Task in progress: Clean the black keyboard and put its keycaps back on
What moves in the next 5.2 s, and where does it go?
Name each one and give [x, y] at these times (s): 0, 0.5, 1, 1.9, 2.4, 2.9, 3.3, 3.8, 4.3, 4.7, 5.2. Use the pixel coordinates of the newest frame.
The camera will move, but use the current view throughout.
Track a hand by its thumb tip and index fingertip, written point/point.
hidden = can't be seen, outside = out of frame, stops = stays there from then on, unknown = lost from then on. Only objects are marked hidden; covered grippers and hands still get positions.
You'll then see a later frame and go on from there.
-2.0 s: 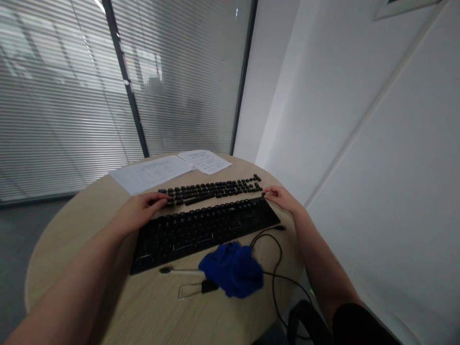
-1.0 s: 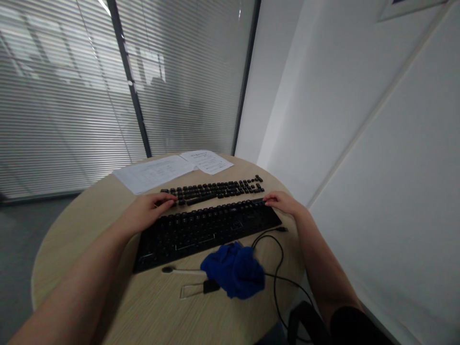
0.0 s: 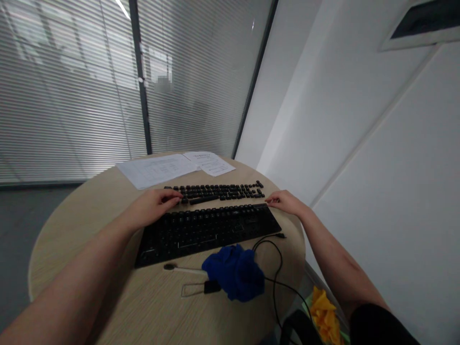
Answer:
black keycap: [258, 182] [262, 178] [258, 180] [270, 202] [268, 204] [269, 205] [269, 204] stops
left hand: [181, 200]/[183, 199] [184, 205]/[188, 205] [186, 206]/[190, 207] [179, 200]/[180, 199] [180, 199]/[180, 199] [180, 199]/[181, 199] [180, 200]/[181, 199] [179, 200]/[181, 199] [179, 200]/[181, 199] [175, 195]/[177, 191] [175, 195]/[176, 192]
right hand: [268, 204]/[264, 203] [260, 179]/[261, 179] [257, 181]/[258, 180] [270, 203]/[269, 203] [269, 205]/[267, 205] [271, 206]/[269, 207] [271, 208]/[269, 208] [271, 208]/[268, 207] [270, 207]/[267, 207] [269, 207]/[266, 206] [273, 207]/[269, 205]

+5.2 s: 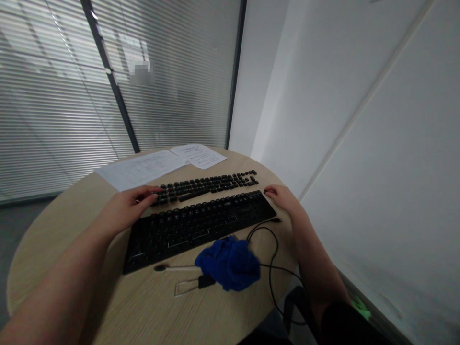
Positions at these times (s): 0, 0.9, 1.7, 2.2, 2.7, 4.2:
left hand: [157, 196]/[160, 192] [156, 195]/[160, 192] [154, 196]/[160, 193] [155, 196]/[161, 194] [143, 194]/[148, 192] [151, 191]/[149, 191]
right hand: [266, 194]/[263, 192] [264, 197]/[260, 197] [265, 202]/[259, 194] [260, 203]/[257, 192] [255, 210]/[251, 201] [260, 210]/[256, 201]

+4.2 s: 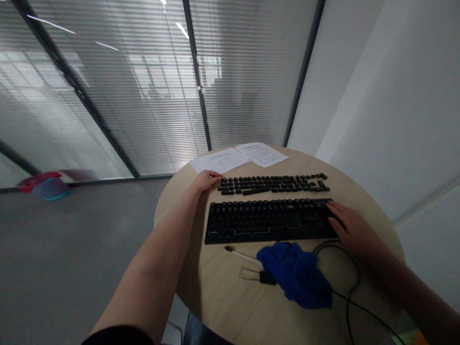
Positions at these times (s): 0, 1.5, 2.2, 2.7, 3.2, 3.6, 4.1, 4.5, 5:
black keycap: [220, 178] [212, 207] [212, 207] [213, 207] [213, 207] [213, 207] hidden hidden hidden
left hand: [222, 178]/[220, 178] [208, 214]/[211, 212] [210, 218]/[214, 215] [211, 220]/[215, 215] [212, 219]/[215, 220] [213, 220]/[214, 223] [211, 216]/[215, 211] stops
right hand: [330, 219]/[325, 207] [331, 221]/[322, 211] [329, 223]/[322, 213] [330, 223]/[321, 212] [329, 222]/[321, 213] [334, 217]/[327, 205] [258, 177]/[254, 176] [234, 179]/[232, 180] [229, 178]/[226, 178]

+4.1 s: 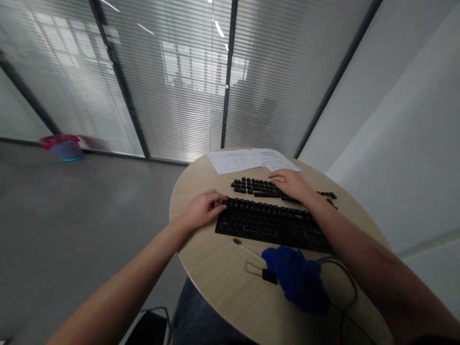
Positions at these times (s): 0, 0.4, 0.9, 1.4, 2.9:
black keycap: hidden [243, 179] [241, 176] [232, 201] [232, 209]
left hand: [224, 206]/[228, 203] [224, 207]/[228, 198] [223, 204]/[227, 200] [223, 206]/[226, 198] [230, 199]/[230, 196]
right hand: [273, 181]/[269, 179] [247, 178]/[244, 178] [242, 176]/[240, 175] [236, 204]/[233, 203] [233, 214]/[231, 213]

